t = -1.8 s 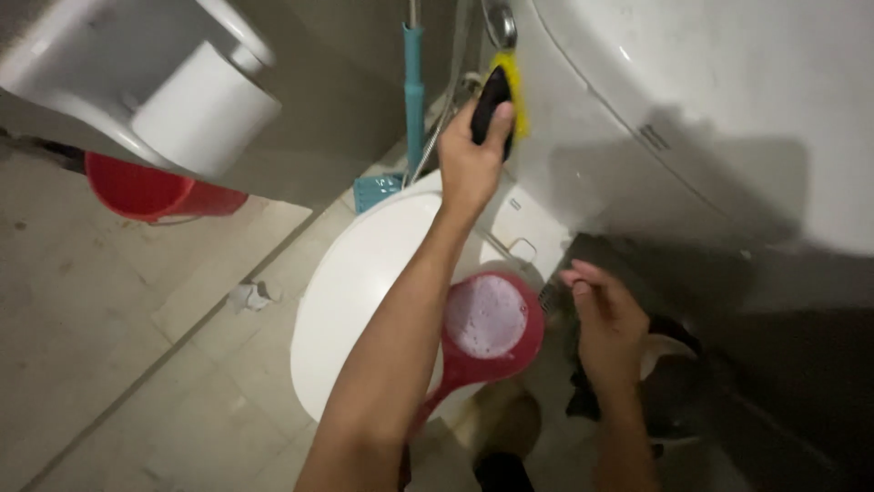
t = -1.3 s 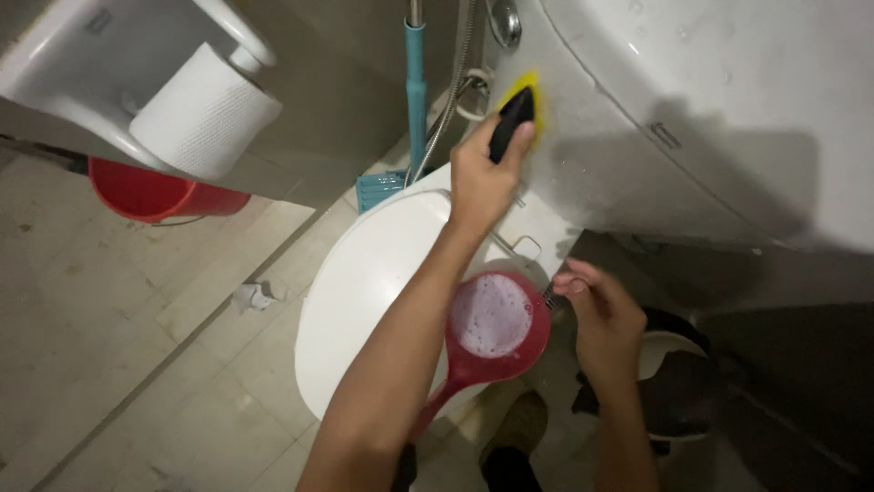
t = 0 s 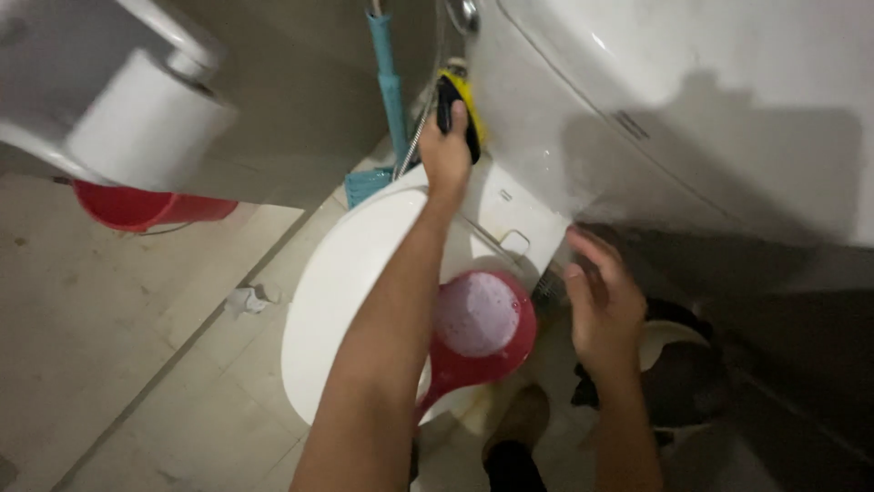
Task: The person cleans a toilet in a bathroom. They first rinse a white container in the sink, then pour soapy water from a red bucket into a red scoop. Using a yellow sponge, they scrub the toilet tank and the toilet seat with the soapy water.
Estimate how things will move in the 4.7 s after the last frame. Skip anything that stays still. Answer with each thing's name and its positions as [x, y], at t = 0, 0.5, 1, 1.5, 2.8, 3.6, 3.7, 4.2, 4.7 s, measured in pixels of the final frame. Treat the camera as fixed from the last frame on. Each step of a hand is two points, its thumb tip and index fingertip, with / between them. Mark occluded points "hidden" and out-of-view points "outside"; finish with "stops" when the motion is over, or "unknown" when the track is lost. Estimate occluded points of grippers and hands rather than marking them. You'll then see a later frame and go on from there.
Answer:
yellow and black scrub brush: [459, 112] [453, 91] [493, 254] [468, 310] [495, 183] [546, 239] [521, 224] [503, 236] [467, 215]
red plastic scoop: [479, 325] [479, 325] [479, 325] [474, 338] [441, 318] [432, 318] stops
left hand: [460, 100]/[460, 108] [453, 73]/[433, 76] [483, 253]/[506, 260] [444, 379]/[414, 341] [472, 356]/[404, 294] [484, 360]/[437, 286] [484, 357]/[439, 283] stops
right hand: [574, 271]/[577, 238] [603, 290]/[600, 270] [522, 327]/[519, 305] [479, 334]/[484, 310] [482, 206]/[486, 194] [528, 244]/[533, 240] [512, 229]/[518, 224] [500, 241]/[503, 230] [462, 222]/[472, 219]

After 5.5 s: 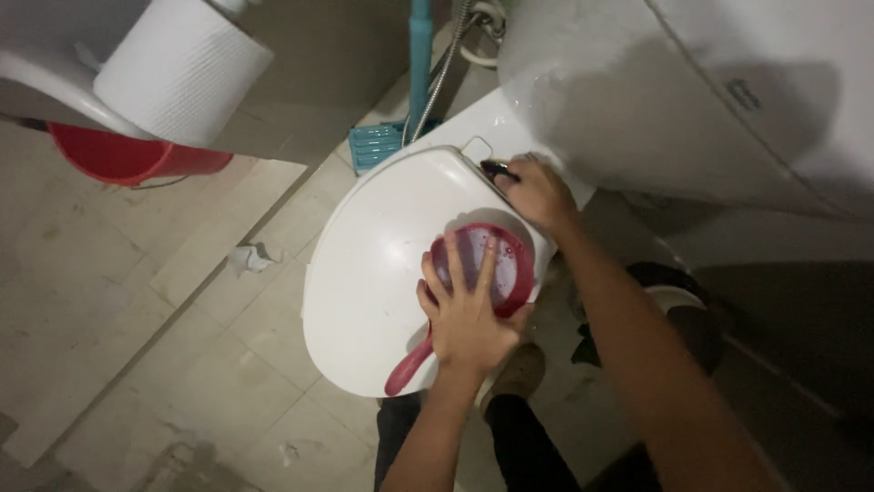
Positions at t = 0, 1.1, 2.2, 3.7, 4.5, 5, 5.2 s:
yellow and black scrub brush: [503, 172] [522, 179] [557, 262] [564, 202] [463, 95] [422, 117] [393, 136]
red plastic scoop: [479, 275] [481, 266] [483, 271] [478, 265] [483, 259] [483, 264] [461, 258]
left hand: [531, 310]/[491, 236] [537, 304]/[494, 233] [533, 301]/[493, 236] [529, 299]/[489, 232] [519, 312]/[490, 227] [505, 318]/[485, 237] [503, 304]/[466, 221]
right hand: [500, 174]/[509, 167] [524, 188]/[533, 188] [559, 257]/[557, 250] [565, 198]/[560, 204] [460, 90]/[473, 88] [418, 114]/[413, 105] [390, 138]/[395, 127]

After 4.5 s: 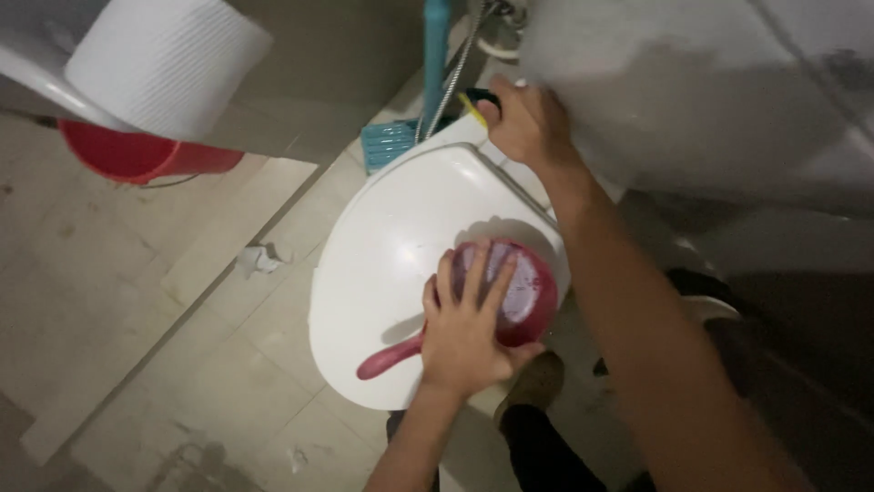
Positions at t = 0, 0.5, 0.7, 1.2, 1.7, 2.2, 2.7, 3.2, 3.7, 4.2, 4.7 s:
yellow and black scrub brush: [482, 108] [441, 130] [406, 148] [442, 133] [491, 139] [525, 182] [528, 237] [452, 320] outside stops
red plastic scoop: [500, 294] [510, 297] [490, 291] [469, 290] [454, 290] [449, 286] [453, 292] [450, 311] [543, 348] outside outside
left hand: [538, 354]/[510, 259] [521, 358]/[502, 267] [520, 343]/[482, 251] [504, 336]/[456, 249] [502, 338]/[454, 252] [507, 334]/[454, 249] [472, 339]/[421, 272] [418, 379]/[417, 383] [491, 455]/[485, 436] outside outside
right hand: [480, 102]/[493, 100] [431, 126]/[426, 116] [400, 150]/[406, 138] [432, 133]/[439, 127] [491, 137]/[501, 131] [524, 179]/[537, 179] [531, 246]/[540, 238] [451, 336]/[453, 318] [675, 472]/[695, 448] outside outside

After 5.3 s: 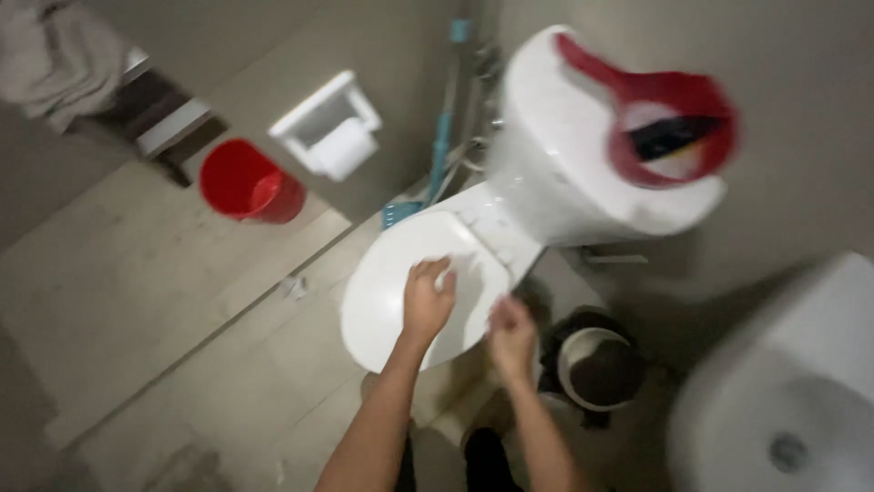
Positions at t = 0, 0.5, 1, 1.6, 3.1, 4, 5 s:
yellow and black scrub brush: [672, 138] [672, 138] [672, 138] [670, 129] [688, 111] [406, 277] [411, 260]
red plastic scoop: [669, 127] [669, 127] [669, 127] [669, 127] [585, 155] [349, 325] [338, 329]
white toilet lid: [418, 290] [435, 286] [433, 282] [420, 289] stops
left hand: [450, 275]/[448, 260] [396, 347]/[354, 334] [360, 319]/[352, 321] [353, 339]/[331, 331] [556, 186]/[523, 195] [324, 362]/[319, 372] [314, 370]/[309, 376]
right hand: [496, 315]/[498, 302] [430, 351]/[431, 360] [458, 349]/[455, 365] [698, 125]/[700, 115] [724, 112]/[731, 81] [410, 284]/[404, 269] [415, 265]/[415, 261]

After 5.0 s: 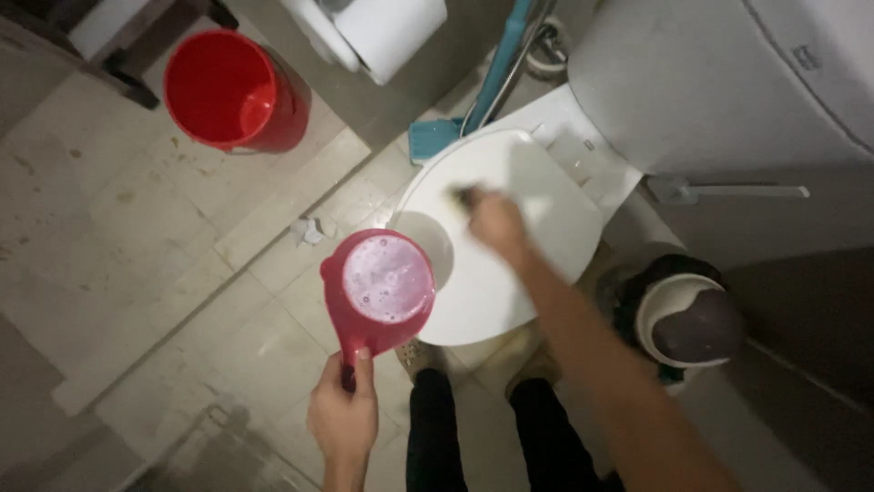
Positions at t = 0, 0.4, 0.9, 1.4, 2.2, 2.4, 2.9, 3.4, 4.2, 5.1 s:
yellow and black scrub brush: [467, 201] [518, 145] [514, 143] [522, 148] [381, 288] [402, 236] [396, 236] [467, 225] [596, 212] [590, 223]
red plastic scoop: [380, 290] [375, 299] [384, 297] [362, 305] [354, 381] [344, 402] [326, 397] [348, 390] [429, 336] [453, 299]
left hand: [363, 354]/[355, 357] [356, 360]/[350, 359] [353, 361]/[350, 355] [343, 371]/[353, 375] [364, 452]/[362, 451] [357, 472]/[357, 470] [338, 469]/[337, 466] [364, 462]/[359, 456] [437, 407]/[426, 407] [455, 370]/[441, 371]
right hand: [474, 208]/[473, 203] [513, 149]/[524, 147] [511, 155]/[521, 152] [518, 158]/[534, 151] [392, 295]/[396, 283] [396, 245]/[408, 241] [389, 258]/[403, 248] [464, 237]/[476, 238] [590, 226]/[599, 216] [592, 235]/[606, 211]

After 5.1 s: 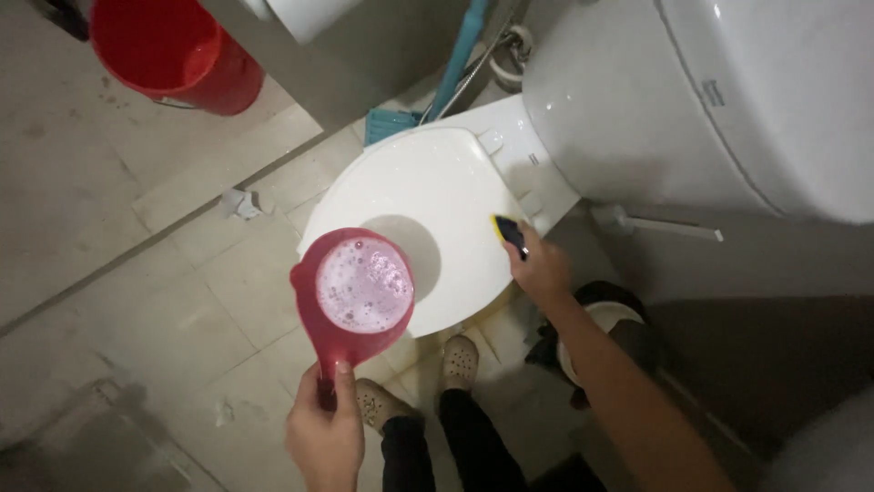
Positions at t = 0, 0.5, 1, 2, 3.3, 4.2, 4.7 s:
yellow and black scrub brush: [509, 235] [490, 220] [460, 274] [334, 291] [651, 169] outside outside
red plastic scoop: [355, 292] [331, 297] [289, 324] [233, 376] [490, 213] outside outside
left hand: [344, 366]/[332, 366] [321, 368]/[310, 371] [277, 403]/[272, 404] [210, 478]/[206, 477] [480, 342]/[429, 312] outside [346, 278]/[340, 261]
right hand: [507, 245]/[522, 224] [485, 228]/[501, 206] [461, 293]/[467, 271] [321, 310]/[316, 291] [669, 187]/[728, 140] outside [491, 236]/[491, 225]

